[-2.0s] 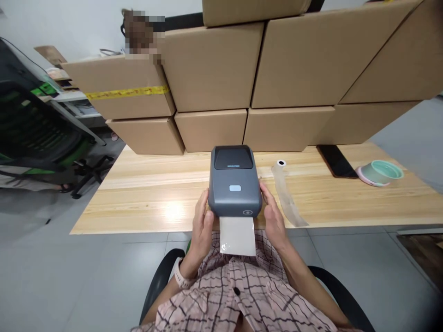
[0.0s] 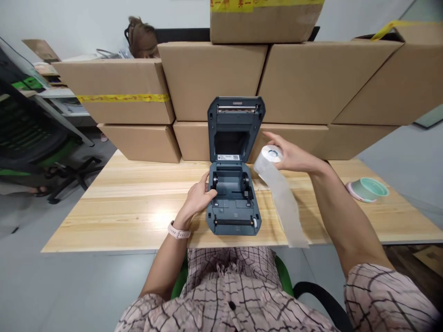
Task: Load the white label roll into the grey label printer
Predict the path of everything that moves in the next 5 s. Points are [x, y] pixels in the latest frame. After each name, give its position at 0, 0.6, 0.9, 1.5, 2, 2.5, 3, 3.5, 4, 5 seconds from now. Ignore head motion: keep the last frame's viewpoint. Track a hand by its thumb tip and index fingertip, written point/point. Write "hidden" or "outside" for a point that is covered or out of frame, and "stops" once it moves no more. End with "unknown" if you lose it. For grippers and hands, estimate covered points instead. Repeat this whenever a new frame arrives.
grey label printer with hinged lid: [233, 168] [233, 168] [233, 168] [233, 168] [233, 168] [233, 168] [233, 168] [233, 169] [230, 191] [235, 196]
large wide white label roll: [269, 159] [260, 165] stops
small white label roll with black core: [279, 179] [278, 179] [312, 181] [227, 188] [229, 189] [229, 189] [229, 189] [229, 189] hidden hidden
left hand: [213, 192]/[212, 171] [212, 192]/[213, 172] [212, 192]/[215, 171] [213, 191]/[216, 173] [217, 190]/[214, 171] [221, 190]/[216, 172] [222, 195]/[213, 172] [241, 267]/[251, 249] [243, 249]/[235, 228] [235, 244]/[226, 254]
right hand: [265, 169]/[263, 133] [279, 183]/[270, 170] [303, 179]/[274, 169] [228, 201]/[219, 193] [237, 269]/[223, 221] [243, 231]/[227, 222] [255, 252]/[239, 227] [276, 105]/[246, 110] [251, 224]/[238, 206] [364, 211]/[392, 208]

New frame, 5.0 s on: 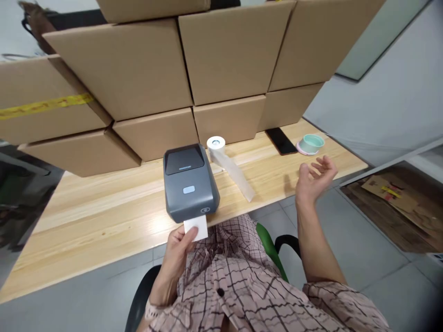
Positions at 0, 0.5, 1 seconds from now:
mint green cup with pink base: [311, 144] [310, 145] [297, 137]
left hand: [198, 227]/[196, 238] [215, 236]/[216, 242] [213, 239]/[216, 240]
right hand: [303, 164]/[322, 156] [298, 147]/[322, 138] [288, 144]/[304, 130]

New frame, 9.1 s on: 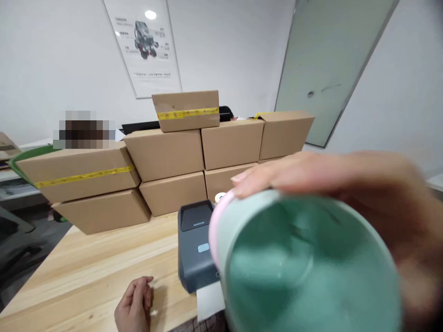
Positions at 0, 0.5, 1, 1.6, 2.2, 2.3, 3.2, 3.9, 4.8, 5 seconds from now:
grey label printer with hinged lid: [197, 244] [197, 244] [197, 244] [197, 244] [201, 238] [198, 236] [194, 216] stops
small white label roll with black core: hidden hidden hidden hidden hidden hidden [197, 229] [226, 200] [242, 209] [238, 211]

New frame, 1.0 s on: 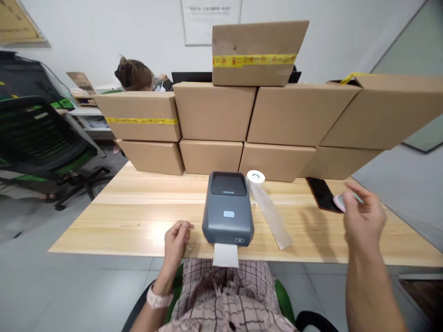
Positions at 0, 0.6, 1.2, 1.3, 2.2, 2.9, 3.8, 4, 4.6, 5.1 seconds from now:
grey label printer with hinged lid: [228, 208] [228, 208] [229, 203] [229, 201] [228, 181] stops
large wide white label roll: [255, 180] [255, 180] [255, 180] [255, 180] [255, 180] [255, 180] [255, 180] [255, 180] [260, 174] [225, 191]
small white label roll with black core: hidden hidden hidden hidden [227, 195] [291, 180] [280, 193] stops
left hand: [189, 221]/[192, 229] [226, 249]/[225, 270] [224, 251]/[225, 266] [219, 246]/[215, 272] [219, 203]/[215, 177] [214, 201]/[209, 176] [213, 203]/[210, 177] [213, 202]/[210, 177] [213, 203]/[210, 177] [214, 204]/[213, 179]
right hand: [328, 203]/[314, 184] [238, 225]/[229, 217] [237, 243]/[250, 201] [241, 229]/[252, 187] [229, 196]/[226, 198] [286, 187]/[283, 173] [279, 200]/[275, 193] [280, 191]/[271, 180] [257, 182]/[254, 168] [227, 203]/[221, 188]

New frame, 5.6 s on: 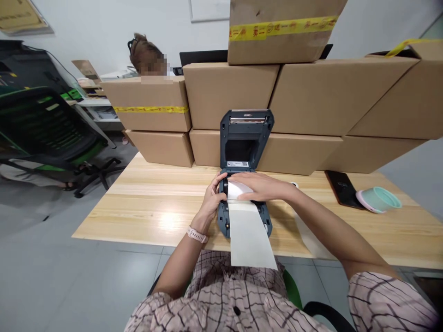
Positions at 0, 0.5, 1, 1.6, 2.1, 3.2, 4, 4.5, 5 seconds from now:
grey label printer with hinged lid: [244, 174] [244, 174] [244, 174] [244, 174] [247, 191] [247, 205] [243, 202] [239, 199] [226, 184]
left hand: [225, 200]/[228, 175] [237, 209]/[238, 190] [238, 227]/[248, 210] [238, 230]/[246, 223] [217, 225]/[215, 208] [244, 256]/[239, 267] [225, 234]/[216, 210] [218, 215]/[216, 197] unknown
right hand: [238, 201]/[227, 184] [243, 236]/[231, 216] [243, 237]/[233, 216] [288, 159]/[284, 136] [283, 189]/[262, 171] [269, 224]/[254, 218] [260, 227]/[256, 206] [271, 217]/[262, 196] [232, 212]/[226, 193]

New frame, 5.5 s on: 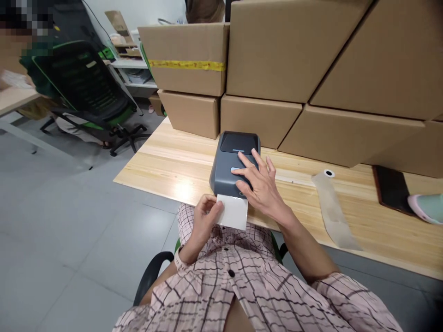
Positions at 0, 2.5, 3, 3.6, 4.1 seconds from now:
small white label roll with black core: [328, 175] hidden [322, 176] [242, 156] [239, 161]
right hand: [236, 182]/[233, 174] [282, 159]/[286, 134] [315, 179]/[307, 170] [239, 161]/[236, 156] [243, 167]/[241, 167]

